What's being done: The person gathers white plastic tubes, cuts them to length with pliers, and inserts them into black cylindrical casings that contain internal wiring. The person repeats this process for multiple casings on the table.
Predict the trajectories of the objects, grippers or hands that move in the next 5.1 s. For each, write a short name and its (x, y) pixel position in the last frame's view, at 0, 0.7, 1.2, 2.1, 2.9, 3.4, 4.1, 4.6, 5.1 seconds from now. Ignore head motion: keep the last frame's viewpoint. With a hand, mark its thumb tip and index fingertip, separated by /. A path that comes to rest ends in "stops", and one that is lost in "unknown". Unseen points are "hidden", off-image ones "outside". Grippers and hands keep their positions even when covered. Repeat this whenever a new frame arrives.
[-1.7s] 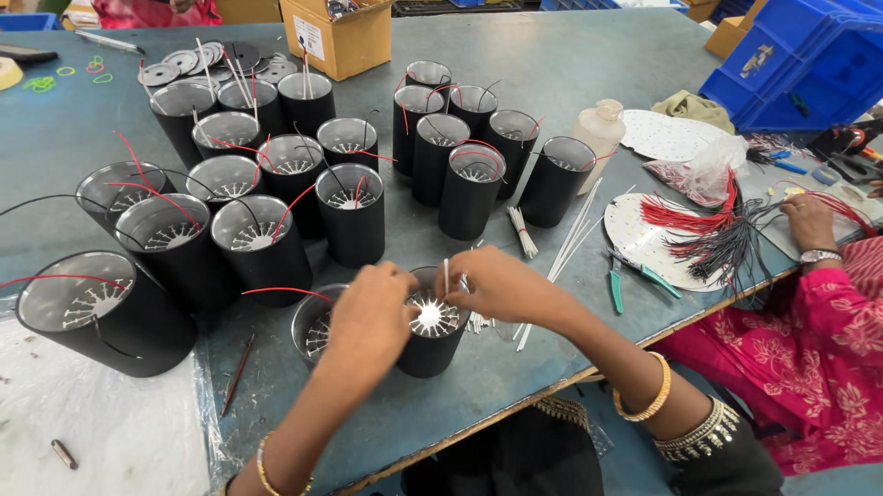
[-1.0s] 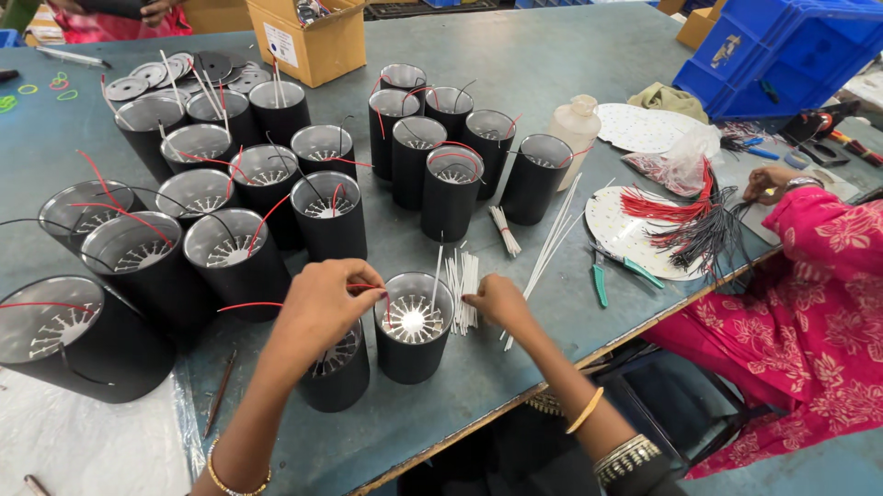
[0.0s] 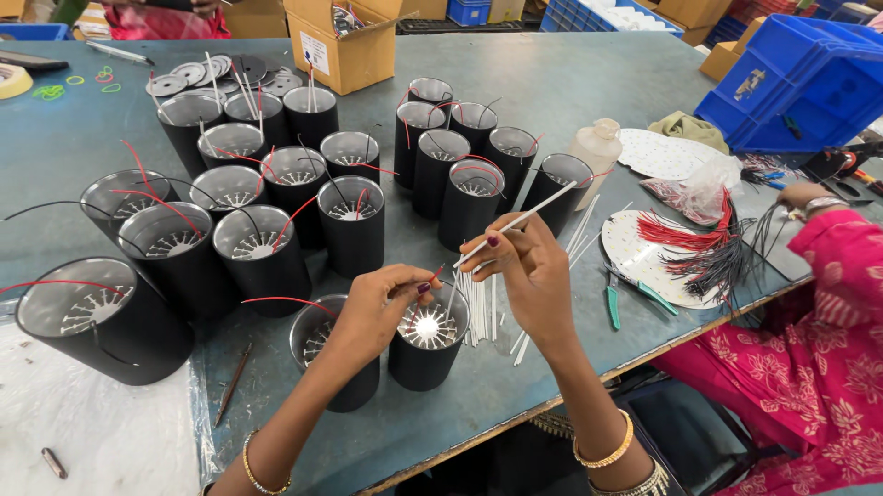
black cylindrical casing: (426, 338) (426, 338) (426, 338) (426, 338) (425, 347) (424, 306) (421, 230) stops
black cylindrical casing: (328, 350) (328, 350) (328, 350) (328, 350) (328, 350) (338, 354) (400, 364) (408, 353) (406, 368)
white plastic tube: (515, 223) (500, 224) (507, 224) (463, 257) (405, 307) (400, 197) stops
white plastic tube: hidden hidden hidden hidden hidden hidden hidden (477, 279) (521, 268)
left hand: (419, 287)/(433, 283) (417, 289)/(432, 280) (413, 293)/(434, 283) (424, 310)/(433, 286) (300, 361)/(246, 310) (363, 388)/(291, 318) (438, 391)/(357, 350) (443, 352)/(425, 313) (436, 338)/(436, 330)
right hand: (495, 235)/(490, 232) (484, 235)/(477, 236) (488, 235)/(479, 235) (450, 276)/(441, 271) (409, 330)/(407, 321) (422, 339)/(421, 314) (449, 317)/(464, 303) (468, 299)/(478, 298) (488, 304)/(490, 306)

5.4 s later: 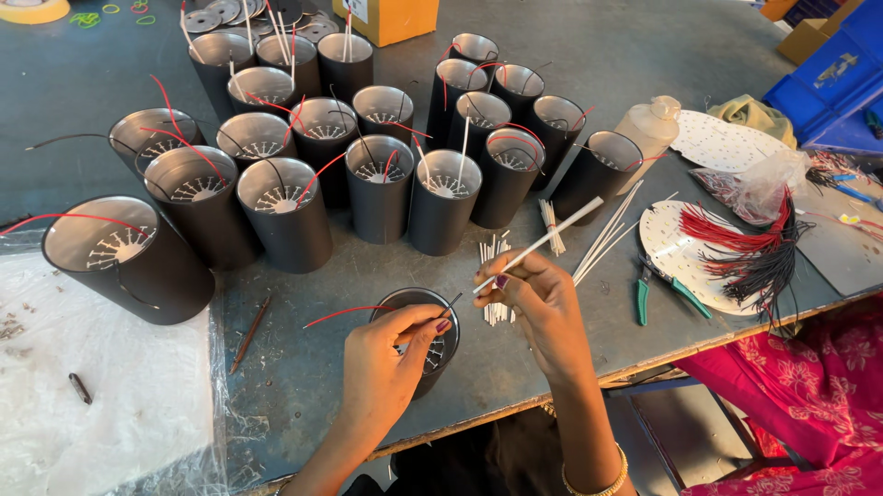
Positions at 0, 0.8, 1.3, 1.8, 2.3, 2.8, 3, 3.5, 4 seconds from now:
white plastic tube: (538, 245) (534, 250) (508, 303) (417, 318) (399, 332) (422, 340) stops
left hand: (438, 322)/(441, 310) (434, 324)/(438, 313) (420, 356)/(422, 341) (351, 344)/(334, 332) (405, 289)/(415, 278) (417, 282)/(432, 275) (413, 280)/(432, 274) (412, 275)/(426, 276) (408, 283)/(425, 287)
right hand: (502, 281)/(492, 276) (484, 293)/(479, 280) (461, 337)/(448, 326) (418, 360)/(421, 353) (409, 372)/(418, 361) (507, 257)/(500, 260) (504, 287)/(514, 289) (503, 288)/(516, 301) (505, 287)/(517, 300)

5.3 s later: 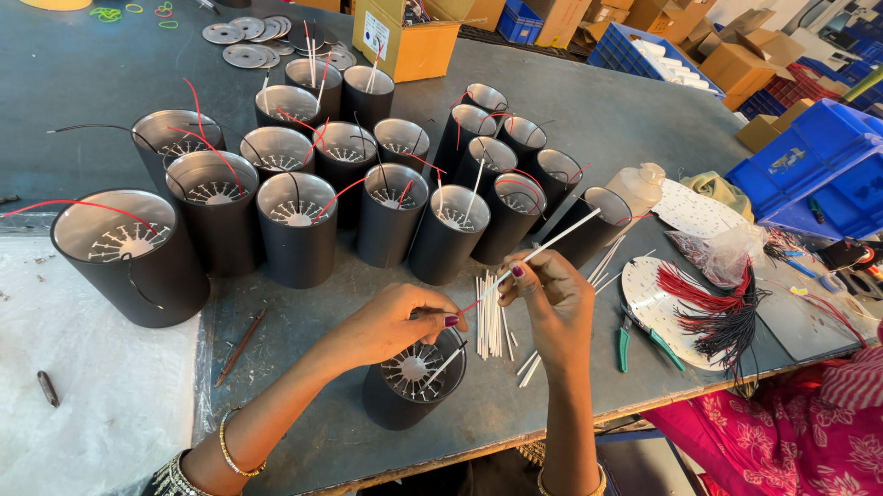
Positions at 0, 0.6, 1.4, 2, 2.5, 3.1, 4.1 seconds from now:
black cylindrical casing: (413, 376) (413, 376) (413, 376) (402, 365) (382, 272) (407, 269) (407, 269)
black cylindrical casing: (298, 230) (298, 230) (298, 230) (292, 218) (285, 227) (317, 357) (482, 369)
white plastic tube: (545, 247) (517, 284) (389, 311) (403, 215) stops
left hand: (443, 320)/(458, 328) (447, 324)/(455, 319) (386, 285)/(380, 271) (300, 239)/(275, 218) (298, 248)/(272, 231) (308, 429)/(291, 394) (541, 417)/(532, 406)
right hand: (520, 267)/(511, 266) (486, 302)/(478, 289) (398, 341)/(411, 338) (443, 341)/(439, 360) (432, 259)/(421, 270) (507, 331)/(517, 336) (606, 362)/(598, 359)

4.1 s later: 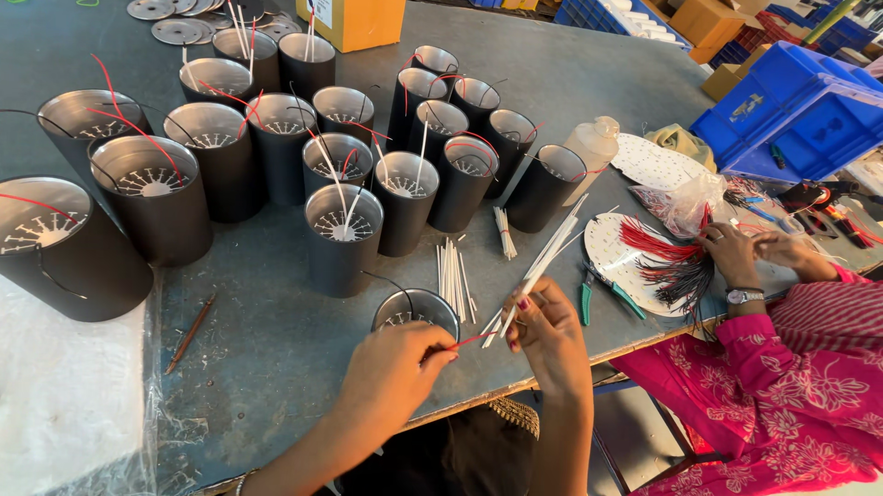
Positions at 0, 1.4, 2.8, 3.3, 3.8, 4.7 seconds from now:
white plastic tube: (531, 277) (511, 302) hidden hidden hidden (412, 328)
white plastic tube: (539, 280) (520, 260) hidden hidden hidden (462, 195)
left hand: (457, 354)/(452, 345) (442, 342)/(450, 332) outside outside (156, 311)/(208, 224) (388, 260)/(399, 243)
right hand: (524, 300)/(518, 297) (491, 331)/(483, 320) unknown

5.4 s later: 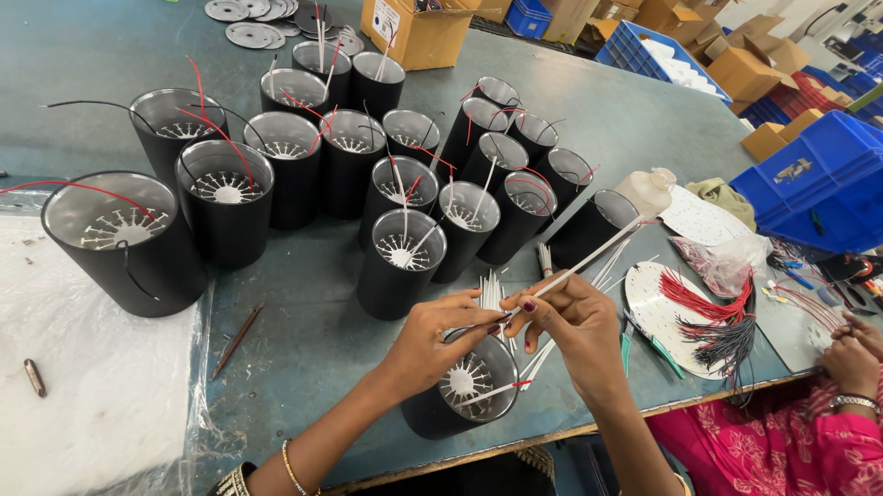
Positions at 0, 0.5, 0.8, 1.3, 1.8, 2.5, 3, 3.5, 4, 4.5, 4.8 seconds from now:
black cylindrical casing: (461, 384) (461, 384) (461, 384) (461, 384) (461, 384) (473, 390) (358, 288) (364, 259) (352, 277) stops
black cylindrical casing: (124, 244) (124, 244) (124, 244) (124, 244) (124, 244) (124, 244) (124, 244) (124, 244) (150, 244) (194, 322) (367, 401)
white plastic tube: (575, 267) (561, 294) (550, 297) (553, 321) (481, 341) (326, 236) stops
left hand: (487, 331)/(502, 317) (482, 353)/(496, 337) (467, 355)/(484, 347) (468, 350)/(473, 347) (455, 334)/(472, 326) (449, 442)/(490, 330) (385, 329)/(331, 238) (380, 275)/(321, 216) (200, 273)/(142, 258) (185, 392)/(176, 374) outside/(343, 478)
right hand: (532, 299)/(530, 299) (527, 328)/(514, 315) (517, 334)/(509, 321) (507, 339)/(508, 335) (475, 356)/(475, 355) (541, 369)/(536, 359) (463, 453)/(471, 419) (436, 468)/(439, 444) (461, 486)/(459, 463) (460, 432)/(443, 412) (470, 429)/(454, 409)

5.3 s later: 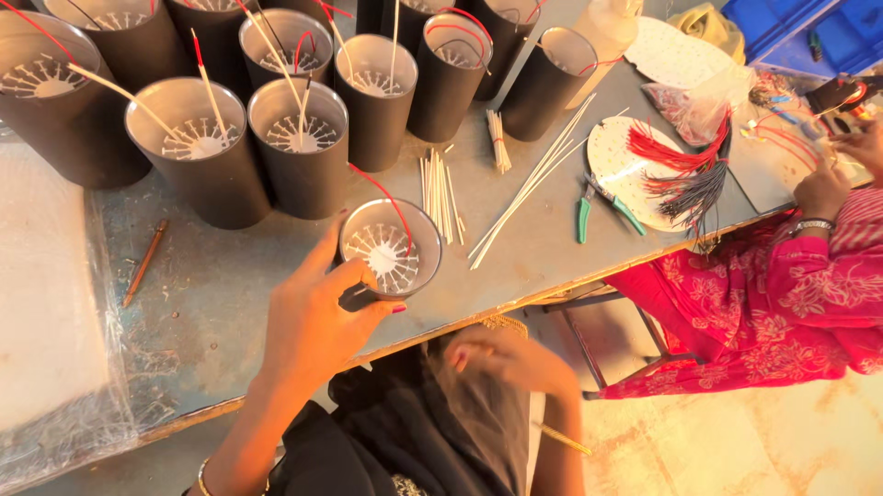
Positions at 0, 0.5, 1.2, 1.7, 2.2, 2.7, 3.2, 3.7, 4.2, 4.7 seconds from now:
black cylindrical casing: (386, 254) (369, 267) stops
white plastic tube: hidden hidden (451, 195) (507, 300) (492, 292) (476, 294) (467, 297) (513, 360) (584, 264) (522, 218)
white plastic tube: hidden hidden hidden (515, 303) (503, 306) (467, 275) (464, 294) (504, 355) (357, 186) (405, 191)
left hand: (399, 308)/(366, 286) (373, 323)/(348, 258) (421, 421)/(439, 382) (482, 319)/(489, 305) (461, 318)/(460, 329) (451, 307)/(446, 321) (454, 326)/(442, 343) (446, 366)/(447, 379) (356, 206)/(345, 209) (395, 206)/(405, 200)
right hand: (466, 350)/(454, 349) (455, 235)/(466, 236) (455, 230)/(467, 227) (463, 329)/(461, 330) (397, 352)/(405, 327) (412, 299)/(415, 303) (412, 353)/(411, 356) (490, 355)/(450, 332) (602, 251)/(565, 257) (496, 218)/(488, 220)

